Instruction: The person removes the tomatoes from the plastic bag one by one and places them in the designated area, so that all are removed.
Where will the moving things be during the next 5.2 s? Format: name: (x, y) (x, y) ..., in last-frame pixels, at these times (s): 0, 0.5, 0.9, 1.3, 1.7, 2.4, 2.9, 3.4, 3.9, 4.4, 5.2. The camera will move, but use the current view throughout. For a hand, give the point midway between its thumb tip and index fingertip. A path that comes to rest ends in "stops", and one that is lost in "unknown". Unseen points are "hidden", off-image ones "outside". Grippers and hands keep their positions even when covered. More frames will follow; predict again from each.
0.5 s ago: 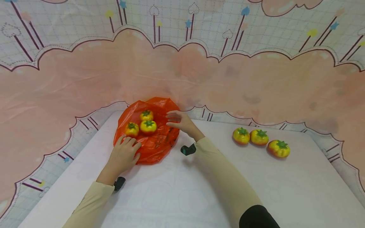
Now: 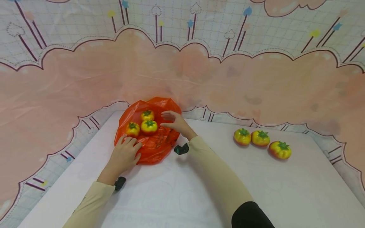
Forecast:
right hand: (157, 119) (155, 120) (152, 121) (150, 121) stops

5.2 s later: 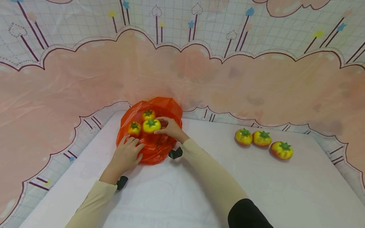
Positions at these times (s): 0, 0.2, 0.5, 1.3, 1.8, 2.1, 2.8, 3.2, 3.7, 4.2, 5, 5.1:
yellow-red tomato: (152, 126) (151, 126) (155, 126) (174, 122) (188, 119) (195, 119) (212, 120) (219, 122) (219, 125) (214, 129) (210, 136) (210, 136)
right hand: (151, 125) (151, 126) (154, 125) (174, 121) (187, 118) (195, 118) (210, 119) (217, 121) (218, 124) (212, 129) (209, 134) (209, 134)

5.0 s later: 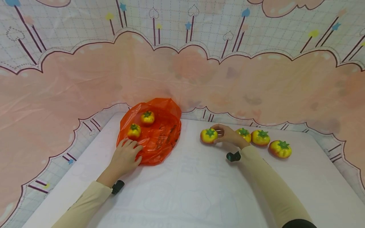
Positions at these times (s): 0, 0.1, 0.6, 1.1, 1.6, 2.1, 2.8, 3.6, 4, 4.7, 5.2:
right hand: (208, 135) (208, 135) (210, 133) (211, 131) (212, 130) (216, 125) (213, 118) (191, 115) (177, 116) (159, 117) (154, 117)

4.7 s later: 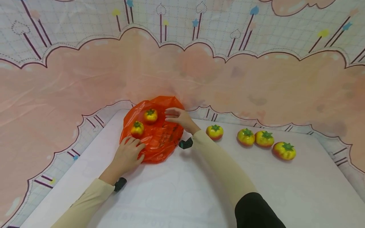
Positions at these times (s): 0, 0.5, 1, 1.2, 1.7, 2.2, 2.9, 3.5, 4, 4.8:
right hand: (162, 115) (158, 115) (155, 116) (155, 116) (153, 113) (152, 114) (151, 117) stops

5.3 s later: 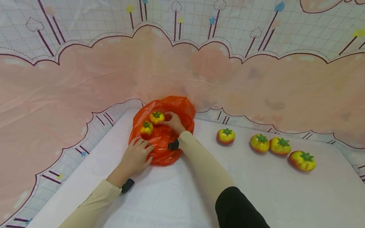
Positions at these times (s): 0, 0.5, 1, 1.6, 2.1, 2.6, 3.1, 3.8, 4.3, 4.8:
yellow-red tomato: (157, 118) (157, 118) (158, 118) (157, 118) (157, 118) (159, 120) (159, 121) (160, 119) (162, 120) (164, 123)

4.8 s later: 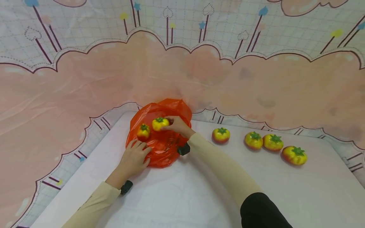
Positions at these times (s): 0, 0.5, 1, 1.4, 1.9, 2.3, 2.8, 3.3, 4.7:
yellow-red tomato: (160, 124) (163, 127) (171, 132) (185, 135) (205, 136) (223, 138) (235, 145) (241, 148) (239, 151)
right hand: (158, 123) (161, 126) (169, 130) (184, 133) (204, 135) (222, 137) (235, 143) (241, 146) (240, 149)

